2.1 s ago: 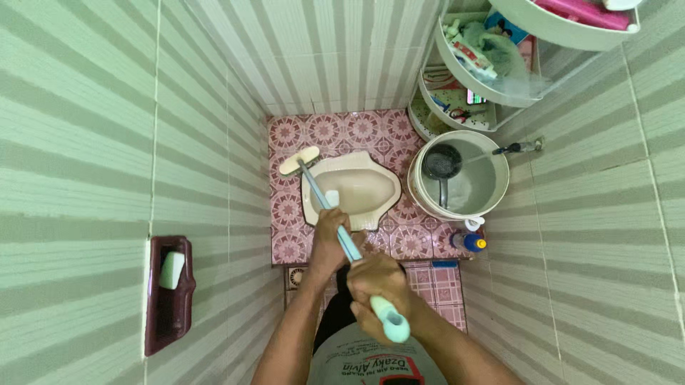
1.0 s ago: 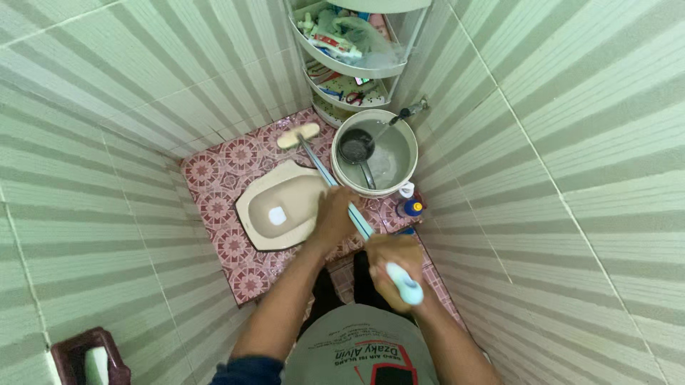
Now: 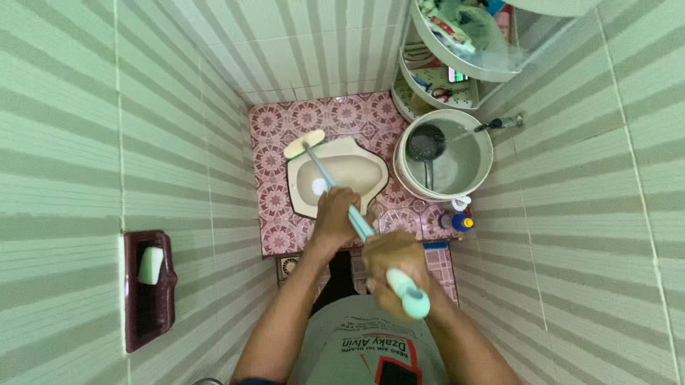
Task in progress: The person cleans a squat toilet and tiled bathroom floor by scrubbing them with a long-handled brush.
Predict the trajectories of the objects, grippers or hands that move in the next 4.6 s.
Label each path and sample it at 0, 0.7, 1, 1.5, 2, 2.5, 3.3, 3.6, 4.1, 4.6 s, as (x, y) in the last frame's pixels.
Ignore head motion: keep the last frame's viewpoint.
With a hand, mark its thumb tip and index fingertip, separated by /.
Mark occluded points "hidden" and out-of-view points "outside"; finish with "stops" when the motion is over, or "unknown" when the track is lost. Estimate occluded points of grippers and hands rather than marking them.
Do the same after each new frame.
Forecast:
long-handled light blue scrub brush: (354, 215) (309, 219) (310, 226) (344, 290) outside (450, 380) (455, 247) (426, 247) (426, 248) (420, 249)
left hand: (371, 218)/(352, 217) (334, 219)/(316, 218) (336, 225)/(316, 225) (358, 276)/(342, 277) (410, 356)/(394, 358) (439, 341)/(433, 337) (446, 247)/(438, 239) (421, 247)/(416, 247) (416, 250)/(409, 250) (407, 249)/(401, 247)
right hand: (369, 282)/(388, 285) (315, 279)/(330, 283) (319, 290)/(334, 294) (369, 382)/(387, 377) outside outside outside (614, 274)/(631, 287) (602, 262)/(624, 272) (580, 260)/(597, 265)

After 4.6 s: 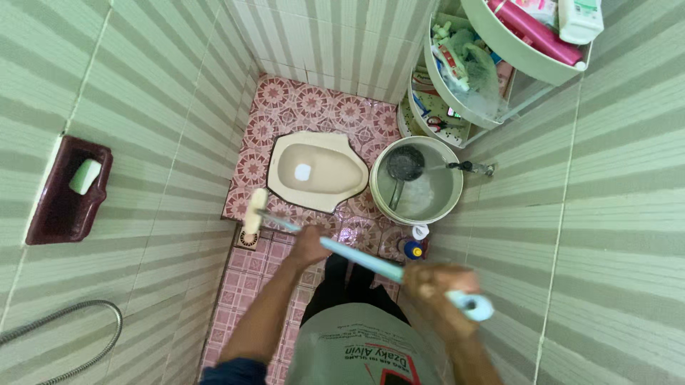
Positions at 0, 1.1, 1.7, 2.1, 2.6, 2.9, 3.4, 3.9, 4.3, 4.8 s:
long-handled light blue scrub brush: (330, 244) (357, 245) (324, 245) (365, 251) (315, 253) (376, 251) (338, 262) (325, 285) (330, 318) (312, 375)
left hand: (335, 245)/(331, 242) (366, 251)/(356, 249) (329, 243)/(322, 245) (371, 255)/(365, 254) (322, 253)/(318, 248) (382, 259)/(376, 250) (348, 257)/(333, 255) (338, 280)/(331, 272) (342, 315)/(337, 306) (325, 364)/(323, 354)
right hand: (426, 293)/(446, 305) (481, 301)/(504, 324) (411, 298)/(443, 312) (490, 321)/(521, 346) (409, 298)/(426, 316) (503, 320)/(524, 343) (421, 314)/(447, 329) (411, 370)/(430, 380) outside outside

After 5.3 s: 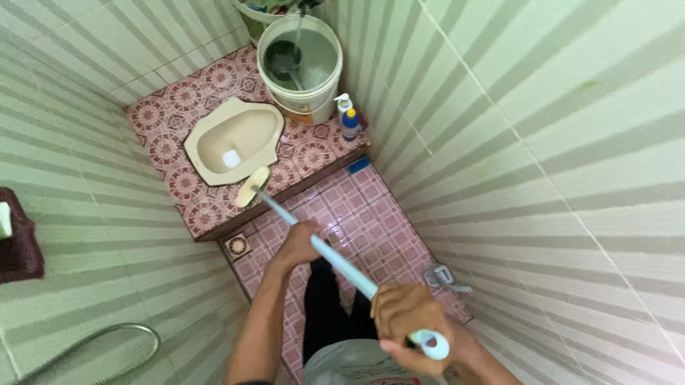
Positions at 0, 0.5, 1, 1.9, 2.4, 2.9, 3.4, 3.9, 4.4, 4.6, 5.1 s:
long-handled light blue scrub brush: (319, 245) (357, 282) (362, 258) (342, 263) (228, 222) (156, 124) (179, 95) (217, 76) (235, 70) (236, 59) (196, 81)
left hand: (325, 244)/(318, 240) (378, 282)/(364, 276) (387, 247)/(366, 247) (365, 248)/(347, 254) (256, 210)/(243, 222) (197, 127)/(183, 136) (219, 107)/(204, 109) (258, 95)/(238, 102) (276, 88)/(257, 93) (272, 72)/(261, 80) (235, 94)/(221, 102)
right hand: (385, 336)/(412, 338) (381, 369)/(407, 378) (381, 329)/(409, 340) (391, 319)/(421, 320) (252, 261)/(269, 253) (145, 146)/(163, 146) (169, 116)/(185, 118) (203, 89)/(220, 90) (226, 77)/(248, 85) (230, 64)/(244, 75) (193, 75)/(216, 80)

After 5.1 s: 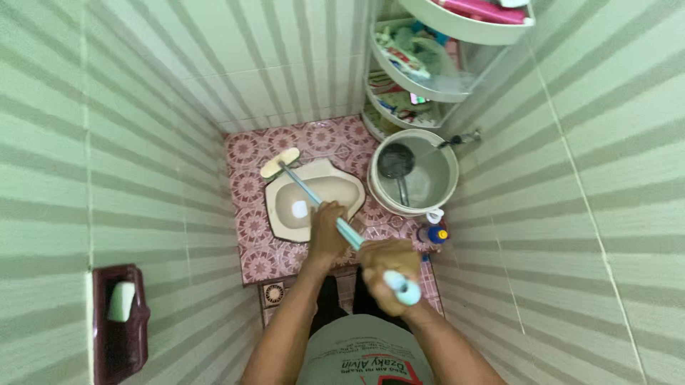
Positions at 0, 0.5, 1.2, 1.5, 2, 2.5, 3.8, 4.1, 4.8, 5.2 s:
long-handled light blue scrub brush: (342, 226) (295, 224) (376, 231) (395, 243) (414, 235) (326, 218) (366, 230) (382, 229) (381, 237) (338, 241)
left hand: (360, 222)/(345, 228) (314, 216)/(301, 223) (392, 234)/(379, 230) (409, 252)/(392, 250) (434, 245)/(407, 239) (343, 217)/(327, 217) (383, 237)/(363, 233) (393, 234)/(385, 231) (394, 238)/(384, 229) (354, 243)/(339, 242)
right hand: (366, 264)/(386, 276) (308, 275)/(326, 282) (392, 282)/(410, 299) (422, 310)/(441, 322) (459, 296)/(481, 308) (345, 262)/(367, 267) (378, 284)/(386, 296) (394, 280)/(408, 294) (408, 293)/(427, 306) (365, 292)/(387, 302)

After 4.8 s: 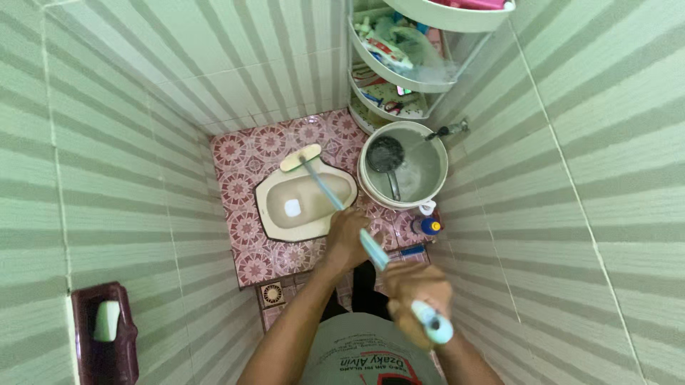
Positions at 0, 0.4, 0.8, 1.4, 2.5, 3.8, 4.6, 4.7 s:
long-handled light blue scrub brush: (365, 237) (321, 244) (287, 264) (282, 314) (381, 322) (397, 254) (420, 245) (391, 262)
left hand: (380, 236)/(370, 227) (341, 244)/(325, 244) (311, 256)/(294, 261) (305, 284)/(295, 290) (388, 306)/(380, 302) (396, 248)/(388, 248) (420, 241)/(406, 238) (387, 260)/(381, 264)
right hand: (391, 295)/(410, 307) (347, 297)/(370, 306) (300, 338)/(317, 349) outside outside (510, 255)/(542, 246) (572, 263)/(591, 260) (504, 283)/(526, 284)

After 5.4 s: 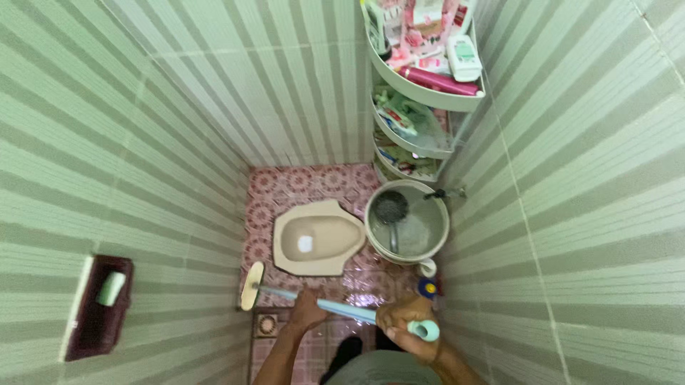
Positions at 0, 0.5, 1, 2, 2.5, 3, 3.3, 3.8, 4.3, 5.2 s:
long-handled light blue scrub brush: (325, 305) (315, 295) (351, 310) (321, 319) (292, 337) (298, 357) outside outside outside (214, 250)
left hand: (336, 307)/(327, 305) (330, 298)/(332, 295) (368, 313)/(361, 295) (337, 323)/(331, 308) (315, 335)/(313, 328) (321, 351)/(325, 337) (354, 375)/(351, 360) outside outside (255, 253)/(232, 250)
right hand: (389, 333)/(410, 335) (353, 332)/(387, 327) (394, 335)/(426, 330) (381, 363)/(408, 364) outside outside outside outside outside (184, 291)/(195, 296)

